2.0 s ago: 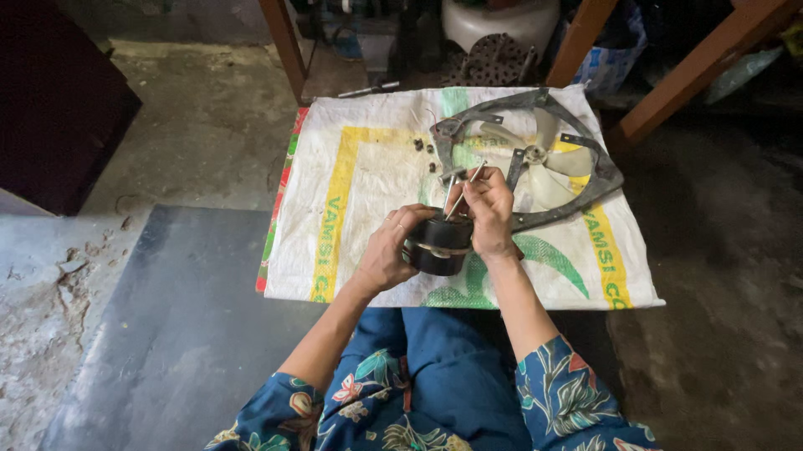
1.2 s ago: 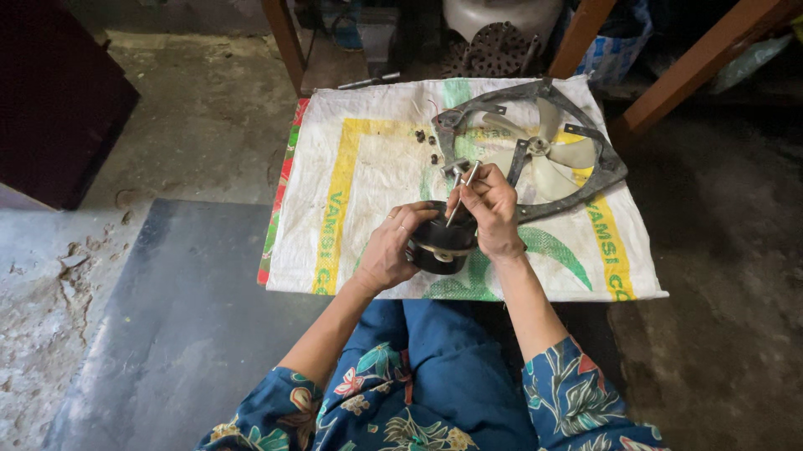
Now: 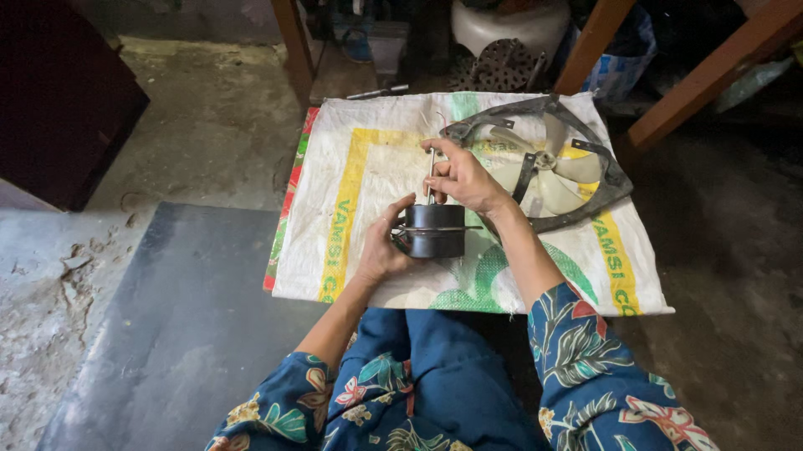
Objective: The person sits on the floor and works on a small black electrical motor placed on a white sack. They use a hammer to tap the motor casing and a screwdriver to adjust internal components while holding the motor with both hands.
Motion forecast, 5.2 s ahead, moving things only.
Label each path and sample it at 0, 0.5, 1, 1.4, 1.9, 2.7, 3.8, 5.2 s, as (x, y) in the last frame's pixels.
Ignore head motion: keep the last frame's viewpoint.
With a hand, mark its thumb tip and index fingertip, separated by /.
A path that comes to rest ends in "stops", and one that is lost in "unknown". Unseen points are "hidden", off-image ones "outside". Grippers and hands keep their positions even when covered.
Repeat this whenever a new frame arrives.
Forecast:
small black electric motor: (434, 231) (442, 207) (437, 202) (437, 202) (437, 201) (440, 201) (434, 195) (424, 203)
thin metal screwdriver rod: (432, 174) (448, 153) (454, 150) (447, 152) (447, 150) (456, 148) hidden (448, 213)
left hand: (430, 254)/(412, 196) (425, 238)/(426, 177) (415, 228)/(411, 173) (419, 223)/(418, 185) (418, 223)/(417, 185) (423, 228)/(425, 181) (422, 211)/(412, 185) (442, 224)/(400, 190)
right hand: (427, 182)/(421, 149) (444, 164)/(441, 136) (448, 163)/(446, 137) (444, 164)/(442, 137) (439, 159)/(439, 138) (448, 157)/(451, 143) (439, 150)/(444, 137) (446, 211)/(449, 206)

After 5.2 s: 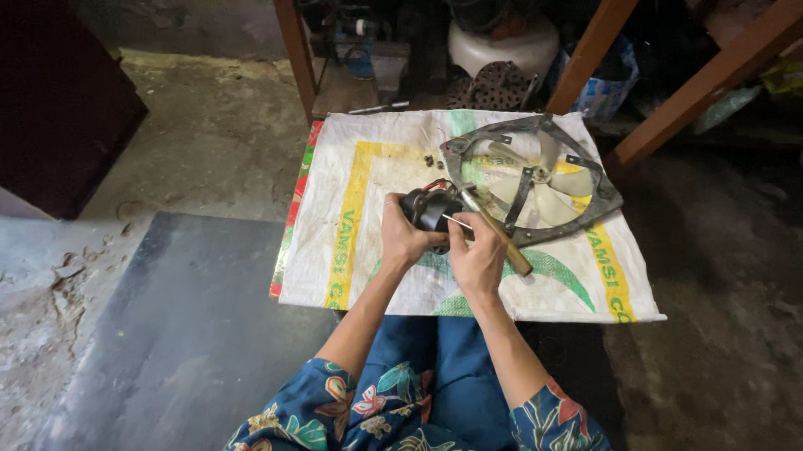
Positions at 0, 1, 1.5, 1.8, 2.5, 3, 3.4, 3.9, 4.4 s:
right hand: (454, 220)/(457, 215) (465, 212)/(469, 219) (469, 220)/(468, 217) (467, 216)/(469, 218) (468, 215)/(470, 216) (469, 217)/(471, 219) (469, 210)/(475, 217) stops

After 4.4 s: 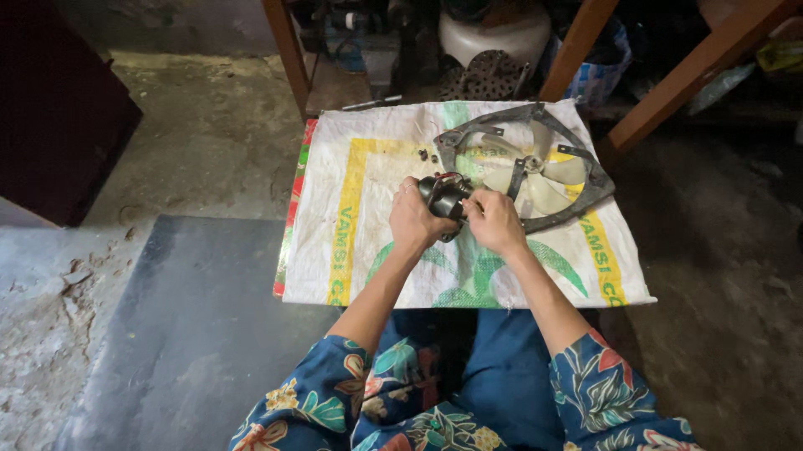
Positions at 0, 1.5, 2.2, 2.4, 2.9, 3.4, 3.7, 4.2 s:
thin metal screwdriver rod: hidden (463, 202) (457, 191) stops
hammer with wooden handle: hidden hidden (485, 214) (490, 216) (508, 227) (487, 247) stops
left hand: (456, 223)/(419, 188) (453, 220)/(420, 189) (445, 216)/(403, 199) stops
right hand: (465, 200)/(470, 207) (470, 199)/(475, 205) (477, 230)/(489, 215) (484, 231)/(488, 221) (502, 226)/(499, 227) (479, 243)/(477, 247) (478, 245)/(479, 252) (480, 244)/(481, 254)

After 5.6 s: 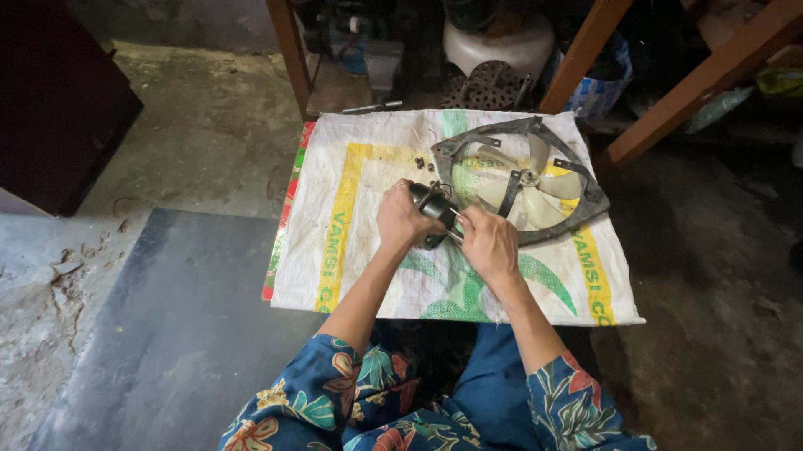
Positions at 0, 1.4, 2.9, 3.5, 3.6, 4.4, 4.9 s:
left hand: (442, 225)/(412, 189) (457, 262)/(417, 218) (421, 229)/(405, 201) (427, 235)/(413, 202) (425, 237)/(410, 202) (424, 235)/(401, 198) (434, 239)/(406, 199)
right hand: (465, 218)/(465, 219) (452, 196)/(456, 199) (443, 222)/(442, 203) (473, 204)/(471, 185) (476, 208)/(472, 193) (455, 219)/(457, 218) (441, 226)/(452, 221)

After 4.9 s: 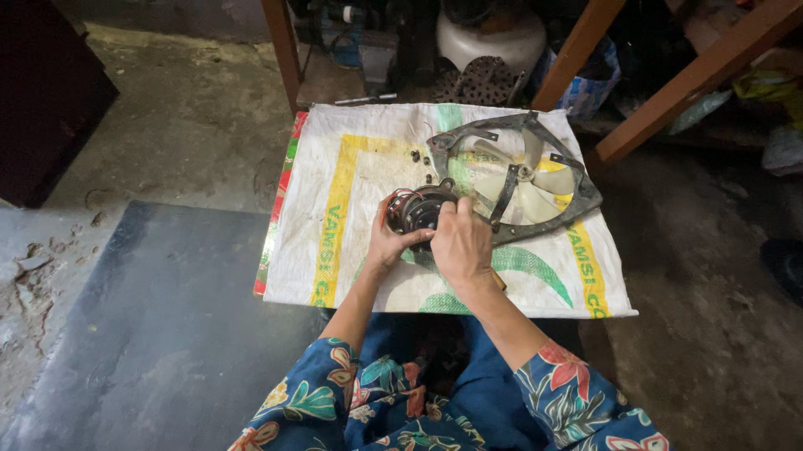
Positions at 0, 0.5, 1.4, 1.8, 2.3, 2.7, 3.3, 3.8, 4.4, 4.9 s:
thin metal screwdriver rod: hidden hidden (454, 212) (449, 207) hidden hidden hidden hidden (466, 210) (459, 191)
left hand: (431, 234)/(403, 194) (432, 237)/(407, 195) (433, 236)/(409, 196) (435, 236)/(409, 196) (432, 235)/(405, 195) (433, 237)/(406, 195) (432, 238)/(406, 196) (433, 237)/(406, 196) (423, 227)/(384, 188) (418, 218)/(381, 191)
right hand: (440, 221)/(450, 216) (452, 210)/(453, 208) (457, 216)/(460, 214) (450, 217)/(453, 217) (432, 219)/(442, 208) (451, 209)/(453, 202) (450, 218)/(451, 216) (450, 216)/(450, 214) (466, 212)/(461, 209) (443, 192)/(451, 190)

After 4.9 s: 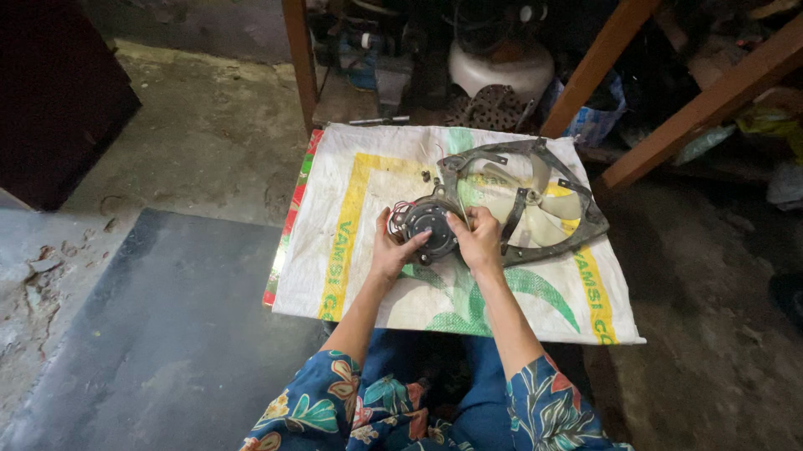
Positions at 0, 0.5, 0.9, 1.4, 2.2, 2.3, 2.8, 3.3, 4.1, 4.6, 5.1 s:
thin metal screwdriver rod: (465, 213) (461, 204) (460, 201) (463, 203) (465, 203) (465, 202) (466, 204) (467, 224) (461, 230) (457, 234) (454, 225)
left hand: (425, 238)/(389, 210) (427, 251)/(391, 202) (432, 255)/(387, 201) (430, 253)/(389, 199) (430, 251)/(393, 201) (429, 252)/(393, 202) (431, 251)/(391, 201) (416, 237)/(376, 207) (434, 206)/(393, 202) (433, 232)/(401, 207) (426, 245)/(406, 204)
right hand: (450, 214)/(458, 211) (455, 214)/(454, 209) (452, 209)/(446, 200) (452, 211)/(447, 202) (453, 210)/(450, 202) (453, 210)/(450, 202) (454, 212)/(451, 204) (443, 238)/(455, 220) (419, 270)/(429, 254) (476, 236)/(478, 227) (454, 227)/(457, 223)

